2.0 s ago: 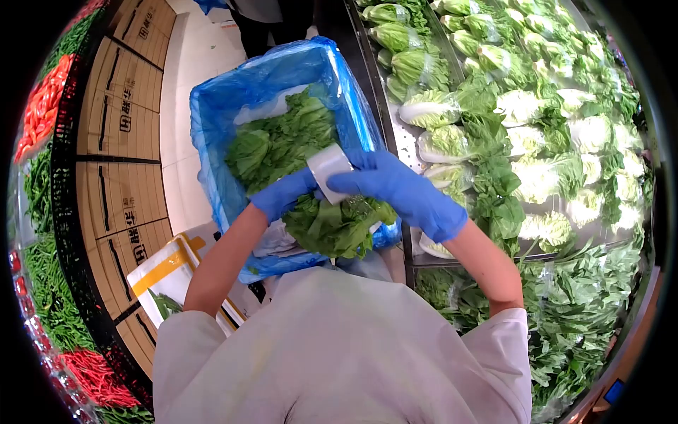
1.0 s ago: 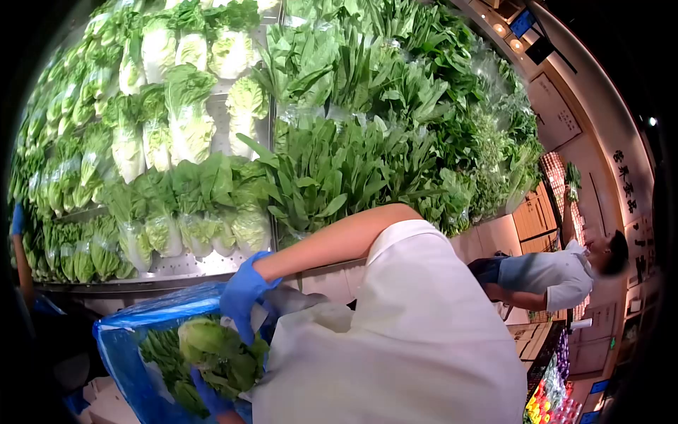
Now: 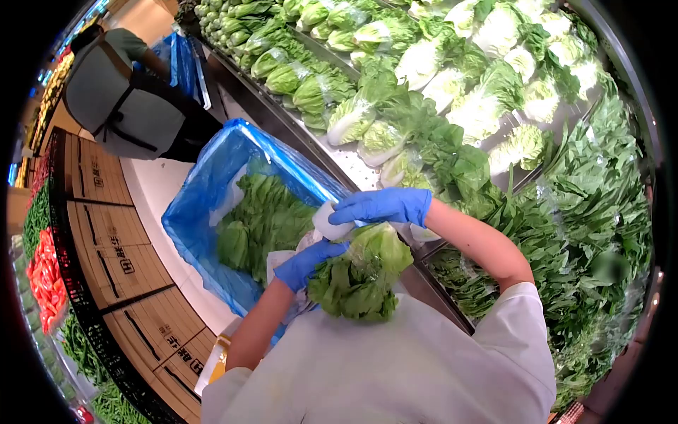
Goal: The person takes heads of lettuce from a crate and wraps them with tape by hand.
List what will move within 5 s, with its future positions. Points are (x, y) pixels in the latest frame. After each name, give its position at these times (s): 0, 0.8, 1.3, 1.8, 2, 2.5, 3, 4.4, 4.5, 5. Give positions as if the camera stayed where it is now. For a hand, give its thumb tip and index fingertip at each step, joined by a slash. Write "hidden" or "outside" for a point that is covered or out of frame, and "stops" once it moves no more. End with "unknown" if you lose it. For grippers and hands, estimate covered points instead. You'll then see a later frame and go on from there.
large green lettuce head: (360, 271) (315, 263) (345, 281) (321, 270) (301, 252) (312, 263) (309, 240) (290, 303) (289, 299) (292, 275)
roll of clear tape: (333, 220) (368, 262) (331, 219) (295, 251) (325, 250) (346, 251) (345, 223) (326, 266) (324, 263) (328, 240)
left hand: (345, 248)/(352, 232) (289, 255)/(299, 232) (340, 282)/(343, 247) (306, 243)/(314, 227) (276, 239)/(289, 226) (270, 257)/(286, 245) (267, 250)/(272, 220) (282, 266)/(300, 250) (282, 266)/(299, 249) (283, 261)/(298, 243)
right hand: (337, 214)/(331, 224) (369, 277)/(368, 260) (349, 230)/(335, 226) (310, 273)/(305, 257) (331, 275)/(319, 244) (344, 273)/(338, 246) (340, 237)/(339, 226) (317, 259)/(315, 248) (314, 259)/(311, 247) (315, 237)/(320, 228)

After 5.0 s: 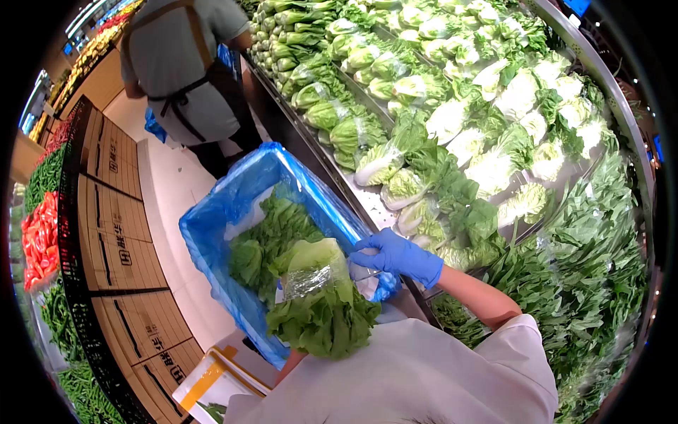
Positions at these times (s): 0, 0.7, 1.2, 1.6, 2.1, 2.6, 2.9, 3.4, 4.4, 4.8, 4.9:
large green lettuce head: (318, 295) (318, 293) hidden hidden hidden (279, 292) (320, 302) (276, 222) (373, 26) (395, 25) (391, 29)
roll of clear tape: (363, 265) (360, 269) (370, 271) (384, 274) (340, 261) (349, 293) (344, 284) (336, 267) (415, 180) (422, 155) (420, 155)
right hand: (354, 261)/(356, 255) (352, 264)/(363, 263) (359, 267)/(371, 266) (359, 229)/(350, 255) (323, 235)/(317, 247) (316, 245)/(304, 273) (315, 269)/(302, 275) (327, 256)/(320, 233) (421, 158)/(402, 160) (419, 149)/(410, 144) (421, 143)/(407, 145)

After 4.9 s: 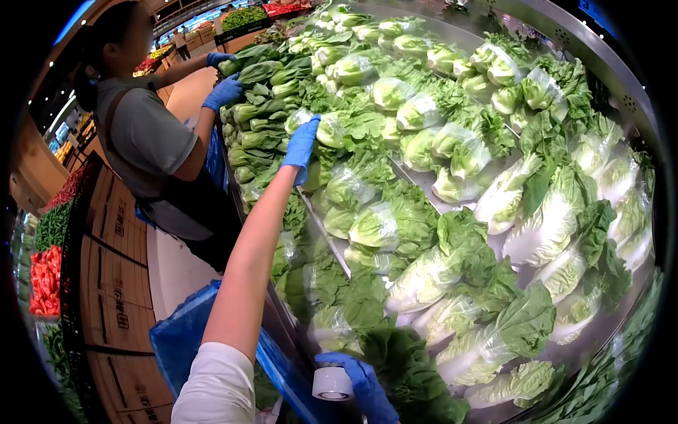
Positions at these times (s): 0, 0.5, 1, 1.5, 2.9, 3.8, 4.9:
large green lettuce head: (345, 129) (338, 125) (325, 133) hidden hidden hidden hidden
roll of clear tape: (333, 382) (333, 379) (333, 383) outside outside outside outside
slender green lettuce head: (204, 381) (204, 381) (204, 381) (204, 381) outside outside outside
left hand: (316, 123)/(318, 120) (332, 129)/(307, 116) (265, 209)/(263, 196) (201, 420)/(201, 416) outside/(209, 410) outside/(178, 413) outside
right hand: (337, 368)/(323, 359) (350, 356)/(325, 357) (352, 361)/(329, 364) (278, 408)/(275, 412) outside/(230, 422) outside outside/(191, 422)

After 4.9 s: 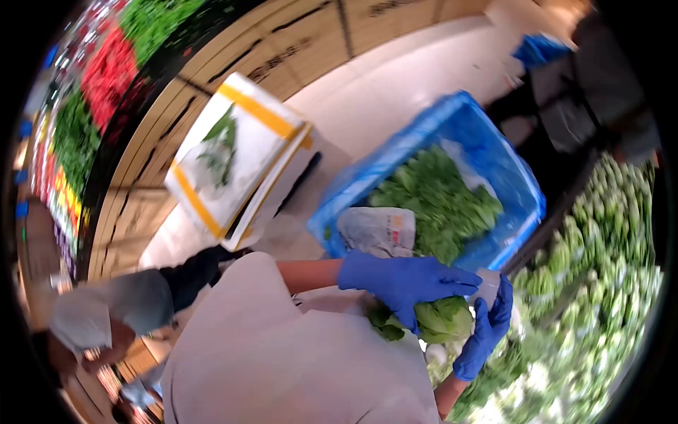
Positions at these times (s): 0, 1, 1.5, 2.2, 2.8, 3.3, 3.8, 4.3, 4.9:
roll of clear tape: (484, 288) (478, 307) (479, 324) (485, 318) (486, 341) (495, 321) (502, 303) (530, 298) (518, 350)
slender green lettuce head: (426, 318) (445, 271) (469, 293) (462, 286) (466, 294) (456, 334) (479, 336) (488, 342) (510, 295)
left hand: (412, 327)/(475, 290) (443, 269)/(458, 247) (467, 292)/(474, 257) (464, 288)/(464, 248) (469, 280)/(474, 263) (456, 330)/(462, 315) (464, 342)/(488, 313) (492, 349)/(514, 311) (521, 293)/(516, 279)
right hand: (477, 303)/(502, 279) (483, 296)/(480, 286) (482, 311)/(477, 308) (480, 311)/(493, 299) (477, 348)/(487, 330) (431, 345)/(438, 319) (505, 319)/(495, 303) (529, 324)/(519, 295) (511, 367)/(516, 337)

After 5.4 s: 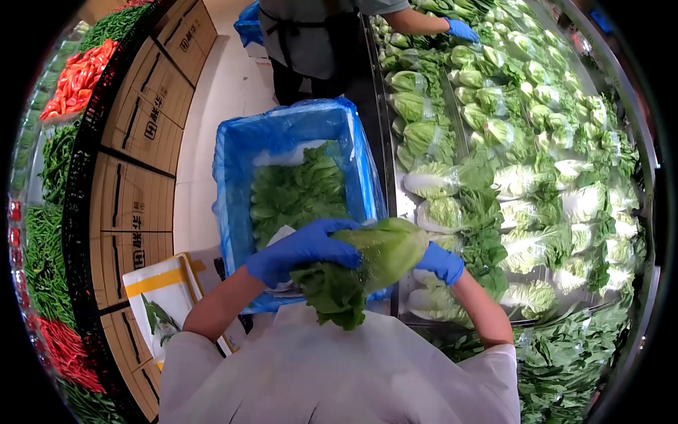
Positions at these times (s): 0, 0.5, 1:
slender green lettuce head: (360, 267) (332, 260) (347, 262)
left hand: (358, 253)/(362, 234) (347, 232)/(348, 221) (336, 245)/(351, 228)
right hand: (384, 258)/(375, 231) (383, 248)/(362, 208) (369, 266)/(363, 232)

